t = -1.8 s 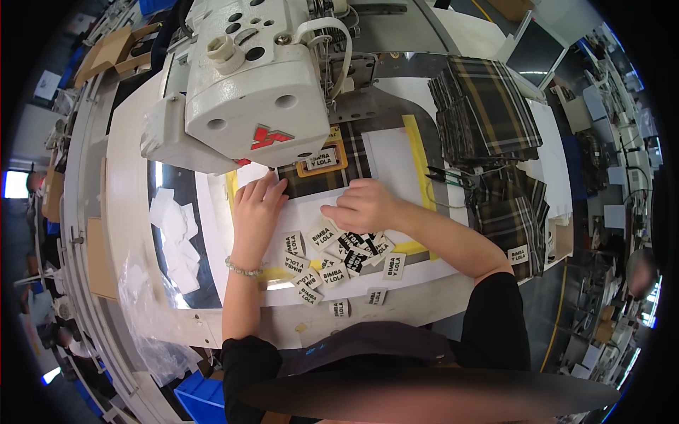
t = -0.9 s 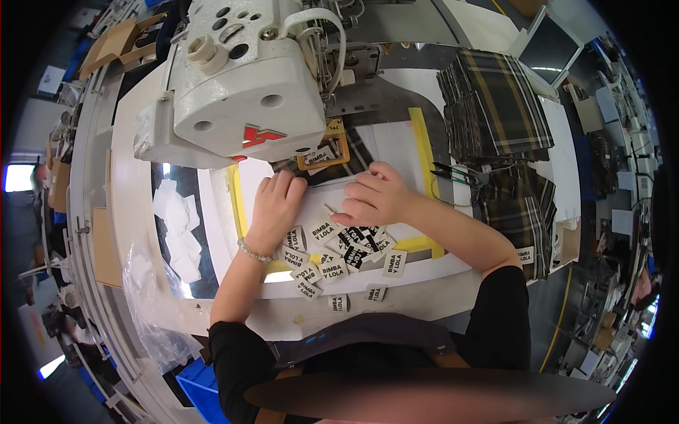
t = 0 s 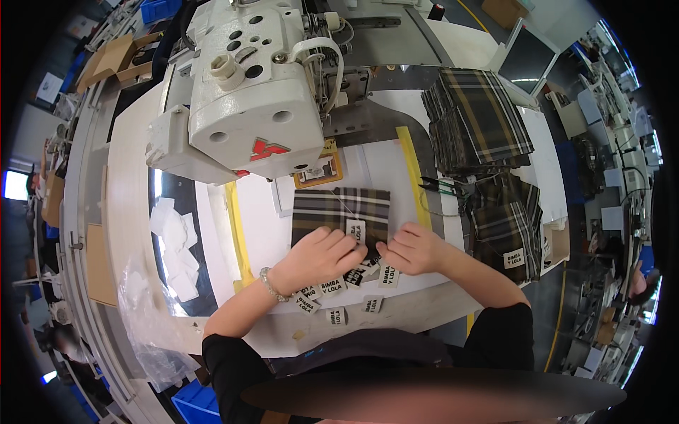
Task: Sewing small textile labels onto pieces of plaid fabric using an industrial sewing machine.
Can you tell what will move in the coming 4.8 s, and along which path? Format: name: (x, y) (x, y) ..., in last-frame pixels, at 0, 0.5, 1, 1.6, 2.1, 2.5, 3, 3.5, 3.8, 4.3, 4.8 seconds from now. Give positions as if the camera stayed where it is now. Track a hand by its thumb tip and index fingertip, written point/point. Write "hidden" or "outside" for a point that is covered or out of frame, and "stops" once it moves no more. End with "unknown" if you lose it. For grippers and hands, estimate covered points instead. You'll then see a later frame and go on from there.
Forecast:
plaid fabric piece with sewn label: (339, 217) (394, 248) (348, 228) (341, 276) (340, 291) (335, 296) (330, 299) (331, 299) (342, 353) (286, 287) (358, 328)
green thread snips: (443, 187) (443, 187) (443, 187) (443, 187) (440, 173) (402, 186) (341, 216) (328, 220) (341, 202) (429, 188) (430, 198)
left hand: (346, 257)/(360, 249) (388, 306)/(394, 279) (387, 319)/(374, 279) (328, 297)/(319, 300) (369, 330)/(368, 332) (368, 334)/(365, 336) (362, 336)/(358, 344) (358, 339)/(355, 344) (305, 341)/(298, 345) (228, 275)/(236, 252) (327, 368)/(316, 369)
right hand: (386, 245)/(386, 248) (413, 289)/(411, 281) (347, 302)/(341, 301) (428, 240)/(436, 250) (442, 185)/(446, 177) (410, 201)/(398, 179) (362, 212)/(332, 208) (343, 214)/(327, 215) (359, 204)/(340, 194) (426, 194)/(423, 177) (376, 265)/(324, 295)

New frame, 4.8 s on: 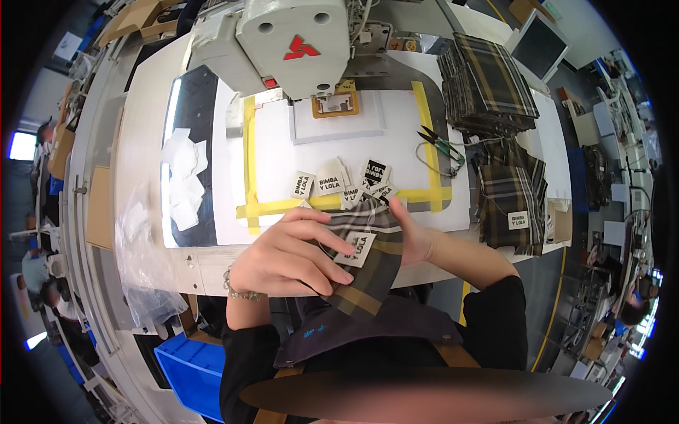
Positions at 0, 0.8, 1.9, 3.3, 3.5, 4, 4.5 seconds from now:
plaid fabric piece with sewn label: (361, 252) (333, 214) (330, 215) (505, 187) (499, 188) (494, 191) (494, 191)
Bimba y Lola label: (375, 256) (375, 256) (375, 256) (375, 256) (375, 256) (375, 256) (348, 265)
Bimba y Lola label: (337, 253) (337, 253) (337, 253) (337, 253) (337, 253) (337, 253) (342, 269)
Bimba y Lola label: (308, 257) (308, 257) (308, 257) (308, 257) (308, 257) (313, 252) (339, 271)
left hand: (325, 286)/(312, 287) (276, 227)/(272, 232) (311, 230)/(291, 206) (304, 234)/(297, 212) (301, 247)/(291, 232) (319, 266)/(304, 241) (350, 269)/(346, 248)
right hand: (385, 193)/(328, 224) (373, 230)/(357, 204) (377, 238)/(365, 201) (535, 206)/(545, 185) (533, 205)/(544, 189) (397, 238)/(393, 220) (355, 268)/(349, 256)

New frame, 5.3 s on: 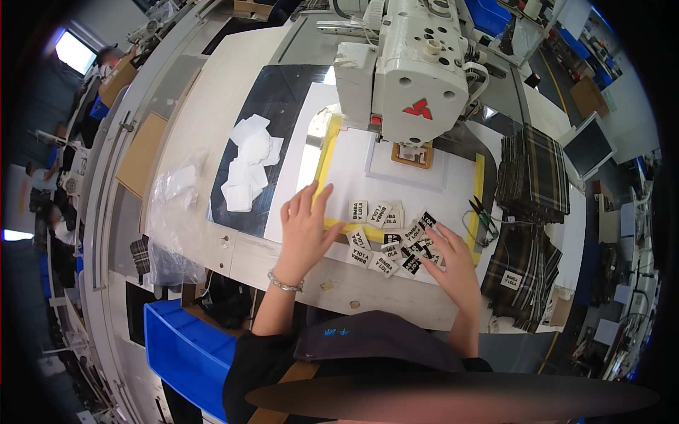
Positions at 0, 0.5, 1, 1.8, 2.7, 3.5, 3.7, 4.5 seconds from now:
white backing square: (238, 196) (239, 197) (350, 200) (240, 172) hidden hidden hidden hidden
left hand: (337, 224)/(328, 187) (239, 195)/(228, 187) (345, 203)/(347, 194) (242, 173)/(231, 157) (407, 187)/(420, 181) (251, 155)/(249, 149) (235, 177)/(231, 169) (364, 213)/(362, 190)
right hand: (426, 259)/(430, 230) (438, 239)/(441, 213) (390, 232)/(389, 210) (453, 220)/(465, 207) (449, 201)/(457, 205) (444, 204)/(454, 209) (443, 204)/(452, 207) (409, 227)/(423, 235)

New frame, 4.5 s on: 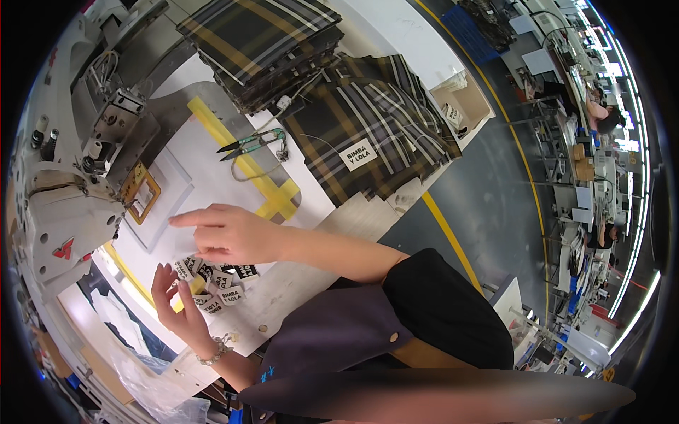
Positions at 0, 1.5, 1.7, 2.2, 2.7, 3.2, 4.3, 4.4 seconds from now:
white backing square: hidden (218, 279) (216, 274) (205, 282) (159, 216) (167, 209) (162, 203) (162, 203)
left hand: (178, 281)/(159, 268) (217, 290)/(195, 284) (218, 288)/(193, 280) (202, 289)/(174, 272) (158, 233)/(157, 226) (174, 229)/(174, 220) (171, 236)/(168, 228) (170, 235)/(167, 227)
right hand: (201, 258)/(216, 250) (232, 282)/(227, 274) (231, 275)/(236, 272) (224, 277)/(221, 273) (176, 217)/(167, 217) (184, 206)/(178, 205) (193, 222)/(182, 220) (193, 223)/(182, 221)

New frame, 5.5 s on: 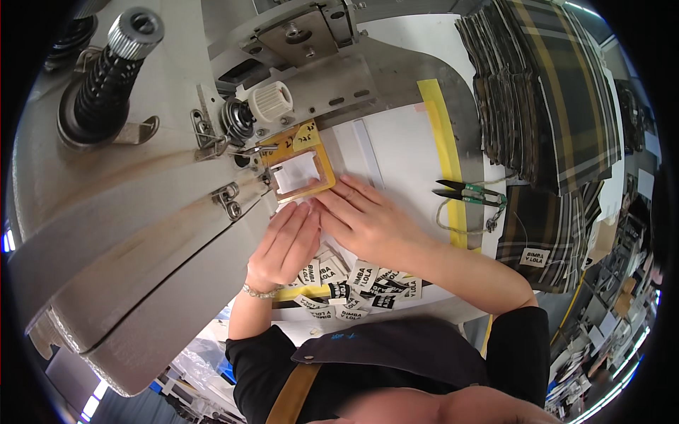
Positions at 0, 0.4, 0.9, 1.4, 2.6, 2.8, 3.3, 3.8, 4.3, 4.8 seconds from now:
plaid fabric piece: hidden hidden hidden hidden (589, 102) (568, 79) (580, 88) (578, 85) (579, 87) (645, 178)
left hand: (306, 222)/(314, 211) (311, 217)/(308, 195) (323, 205)/(314, 166) (319, 200)/(316, 158) (555, 141)/(565, 106) (541, 148)/(544, 95) (543, 150)/(539, 98) (540, 150)/(533, 97) (541, 131)/(540, 105) (624, 172)/(629, 178)
right hand: (336, 223)/(326, 208) (336, 223)/(320, 204) (340, 216)/(324, 200) (335, 206)/(333, 192) (560, 186)/(574, 171) (552, 173)/(561, 155) (541, 173)/(557, 155) (539, 175)/(555, 158) (541, 178)/(553, 161) (559, 208)/(596, 221)

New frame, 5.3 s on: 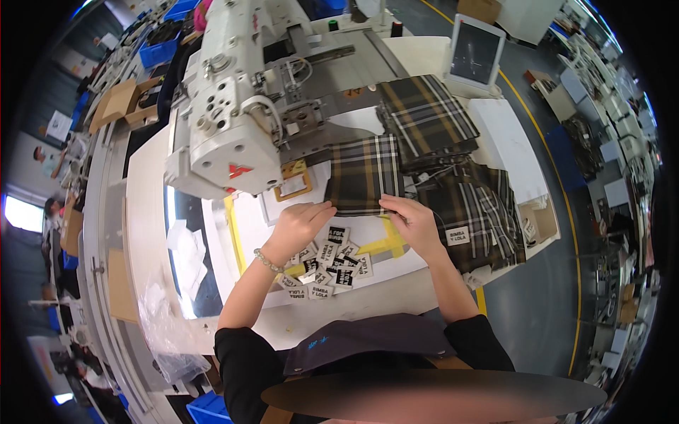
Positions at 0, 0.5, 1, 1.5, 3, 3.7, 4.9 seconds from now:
plaid fabric piece: (364, 175) (347, 187) (347, 188) (340, 183) (309, 202) (311, 209) (307, 202)
left hand: (321, 219)/(330, 211) (306, 217)/(303, 186) (317, 226)/(328, 212) (306, 225)/(314, 217) (308, 250)/(298, 230) (309, 254)/(292, 228) (308, 253)/(297, 231)
right hand: (390, 215)/(384, 201) (380, 219)/(372, 209) (381, 219)/(374, 208) (377, 216)/(365, 203) (345, 207)/(334, 202) (352, 200)/(342, 198) (346, 202)/(334, 197)

